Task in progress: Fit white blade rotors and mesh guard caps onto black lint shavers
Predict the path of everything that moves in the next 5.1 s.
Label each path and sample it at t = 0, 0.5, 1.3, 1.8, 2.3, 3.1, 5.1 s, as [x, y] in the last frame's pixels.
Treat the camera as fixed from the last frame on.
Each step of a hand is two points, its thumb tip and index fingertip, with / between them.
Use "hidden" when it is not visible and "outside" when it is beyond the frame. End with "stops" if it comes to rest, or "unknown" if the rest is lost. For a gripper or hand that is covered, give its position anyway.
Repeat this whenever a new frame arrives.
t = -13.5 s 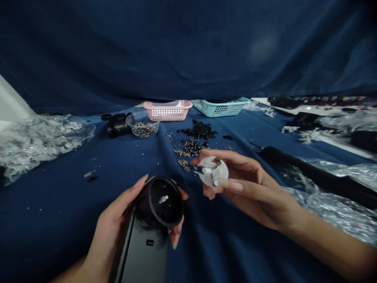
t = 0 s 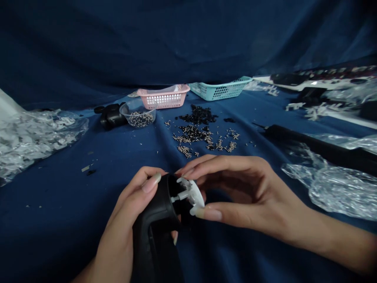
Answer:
black lint shaver body: hidden hidden [149, 230] [148, 226] [146, 231] [168, 233] [167, 220]
white blade rotor: [191, 197] [187, 202] [190, 207] [193, 205] [172, 191] [188, 214] [174, 196]
black mesh guard cap: [100, 109] [100, 109] [100, 109] [100, 109] [100, 109] [100, 109] [102, 50]
right hand: [197, 218]/[184, 181] [196, 227]/[179, 179] [197, 237]/[179, 182] [196, 238]/[184, 192] [204, 208]/[192, 206] [187, 278]/[165, 185] [209, 229]/[175, 149]

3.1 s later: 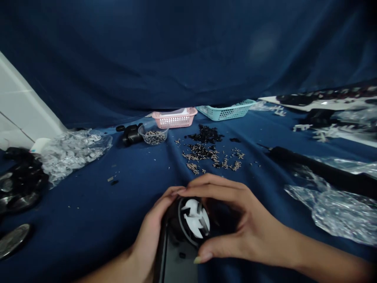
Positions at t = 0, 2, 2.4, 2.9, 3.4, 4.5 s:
black lint shaver body: [178, 248] [177, 235] [177, 235] [177, 243] [151, 221] [164, 244]
white blade rotor: [196, 219] [185, 206] [185, 206] [185, 207] [156, 167] [183, 201]
black mesh guard cap: [120, 128] [135, 109] [228, 156] [219, 166] [213, 162] [201, 192]
left hand: [184, 192]/[185, 188] [136, 109]/[134, 110] [264, 160]/[234, 161] [203, 260]/[205, 196] [159, 166]/[168, 160] [170, 182]/[173, 183]
right hand: [195, 264]/[179, 194] [209, 227]/[186, 168] [209, 185]/[211, 142] [217, 159]/[204, 147] [217, 161]/[201, 144] [201, 216]/[189, 172]

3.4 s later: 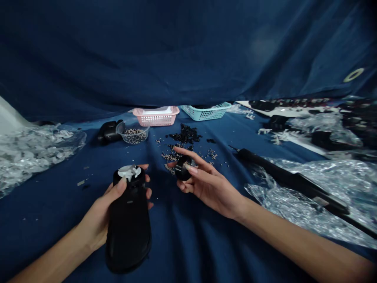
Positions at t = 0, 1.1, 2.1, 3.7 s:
black lint shaver body: [128, 222] [141, 243] [144, 246] [144, 245]
white blade rotor: [130, 172] [156, 205] hidden hidden
black mesh guard cap: [184, 167] [160, 196] [152, 222] hidden
left hand: [130, 173]/[141, 165] [142, 188]/[146, 188] [151, 202]/[156, 203] [152, 235]/[155, 209]
right hand: [186, 168]/[175, 149] [167, 223]/[160, 179] [163, 270]/[152, 200] outside/[158, 211]

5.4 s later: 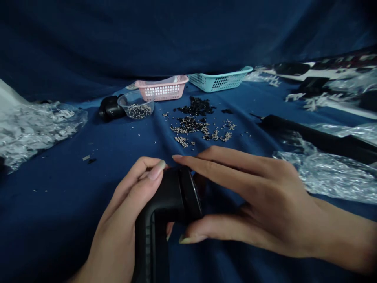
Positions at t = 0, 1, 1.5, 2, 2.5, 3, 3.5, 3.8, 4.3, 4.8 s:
black lint shaver body: hidden hidden [152, 222] [149, 226] [146, 231] [146, 233] [155, 228] [161, 224] [156, 209] [179, 197]
black mesh guard cap: [191, 194] [205, 176] [192, 185] [193, 194] [192, 200] [192, 201] [192, 192] [201, 197] [202, 185] [231, 188]
right hand: [181, 240]/[170, 163] [188, 182]/[190, 202] [189, 224]/[171, 153] [194, 234]/[172, 169] [196, 232]/[178, 174] [195, 236]/[177, 174] [187, 241]/[179, 166] [185, 257]/[185, 171] [185, 228]/[181, 179] [205, 151]/[216, 192]

